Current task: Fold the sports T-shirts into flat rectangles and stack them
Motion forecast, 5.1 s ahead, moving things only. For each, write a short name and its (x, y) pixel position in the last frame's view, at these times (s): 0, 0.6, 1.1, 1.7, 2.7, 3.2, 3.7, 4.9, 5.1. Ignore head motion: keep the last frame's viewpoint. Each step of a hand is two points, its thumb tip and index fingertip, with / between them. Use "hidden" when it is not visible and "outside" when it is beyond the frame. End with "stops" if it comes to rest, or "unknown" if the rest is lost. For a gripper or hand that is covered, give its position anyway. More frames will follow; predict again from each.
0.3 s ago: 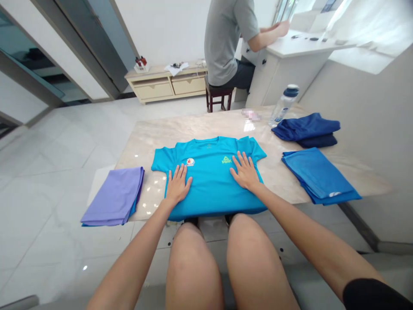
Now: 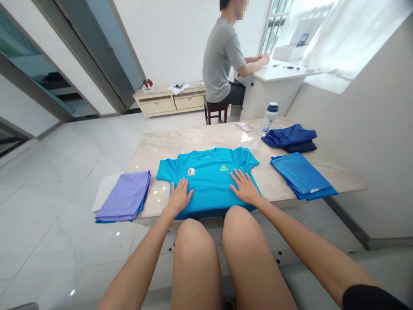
turquoise sports T-shirt with white print: (208, 182) (212, 193) (212, 191) (212, 190) (209, 184) stops
left hand: (192, 191)/(189, 181) (183, 204)/(182, 198) (185, 184)/(184, 176) (180, 171)/(177, 172) (187, 192)/(187, 181) stops
right hand: (231, 186)/(230, 174) (249, 197)/(250, 201) (234, 173)/(232, 169) (225, 161)/(228, 160) (245, 177)/(242, 171) (255, 161)/(259, 164) (262, 160)/(266, 165) (222, 182)/(219, 172) (227, 180)/(224, 171)

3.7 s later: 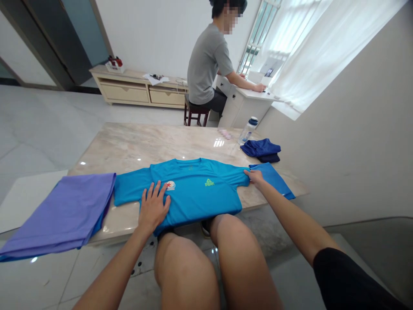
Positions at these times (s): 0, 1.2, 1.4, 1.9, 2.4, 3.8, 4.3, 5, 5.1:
turquoise sports T-shirt with white print: (192, 191) (186, 192) (190, 193) (196, 195) (199, 193) (198, 189) (192, 177) (197, 189) (197, 191)
left hand: (168, 196)/(167, 185) (167, 197)/(166, 184) (166, 199)/(166, 186) (131, 186)/(127, 183) (141, 178)/(138, 179) (170, 167)/(167, 166) (159, 132)/(152, 133) (151, 197)/(158, 196) (149, 203)/(157, 202)
right hand: (242, 167)/(245, 172) (205, 187)/(202, 177) (210, 186)/(207, 176) (220, 188)/(215, 177) (220, 188)/(216, 176) (222, 164)/(223, 161) (208, 127)/(214, 130) (234, 188)/(231, 190) (236, 195)/(232, 197)

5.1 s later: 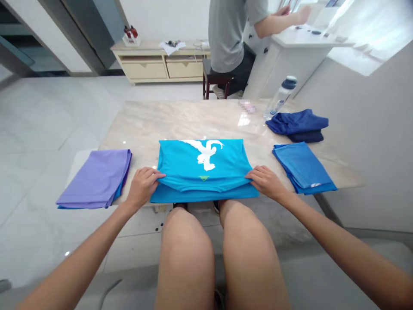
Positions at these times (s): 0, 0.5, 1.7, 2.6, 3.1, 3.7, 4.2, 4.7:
turquoise sports T-shirt with white print: (205, 171) (204, 171) (199, 171) (201, 172) (201, 170) (184, 175) stops
left hand: (158, 177)/(166, 178) (159, 189)/(164, 189) (240, 184)/(238, 177) (253, 184)/(255, 185) (248, 178)/(243, 174) (181, 172)/(183, 175) (163, 178)/(161, 185) (158, 188)/(157, 191)
right hand: (250, 178)/(245, 180) (254, 182)/(249, 182) (251, 175)/(255, 177) (254, 164)/(257, 172) (238, 156)/(244, 160) (184, 143)/(187, 148) (183, 148)/(186, 147) (173, 182)/(179, 179)

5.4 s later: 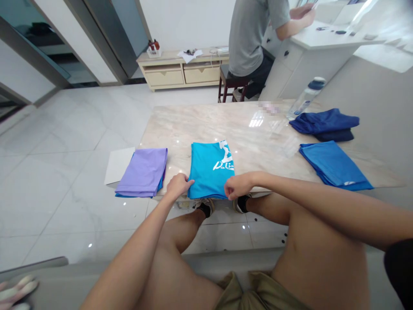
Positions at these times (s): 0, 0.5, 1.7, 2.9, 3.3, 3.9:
left hand: (193, 181)/(188, 185) (189, 182)/(185, 187) (192, 167)/(190, 167) (193, 178)/(190, 181) (187, 177)/(186, 185) (188, 174)/(183, 178)
right hand: (231, 199)/(232, 198) (228, 150)/(225, 145) (223, 147)/(220, 143) (194, 145)/(195, 145) (190, 147)/(186, 146) (220, 156)/(219, 156)

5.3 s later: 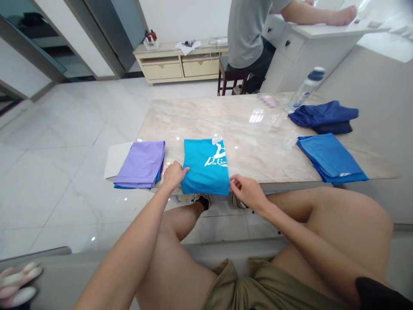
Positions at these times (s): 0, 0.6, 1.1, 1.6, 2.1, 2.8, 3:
turquoise sports T-shirt with white print: (206, 166) (205, 169) (206, 167) (212, 101) (181, 183) (141, 165) (141, 165)
left hand: (187, 168)/(181, 169) (195, 165)/(188, 170) (186, 164)/(181, 166) unknown
right hand: (230, 183)/(228, 183) (215, 167)/(223, 171) (235, 156)/(238, 162) unknown

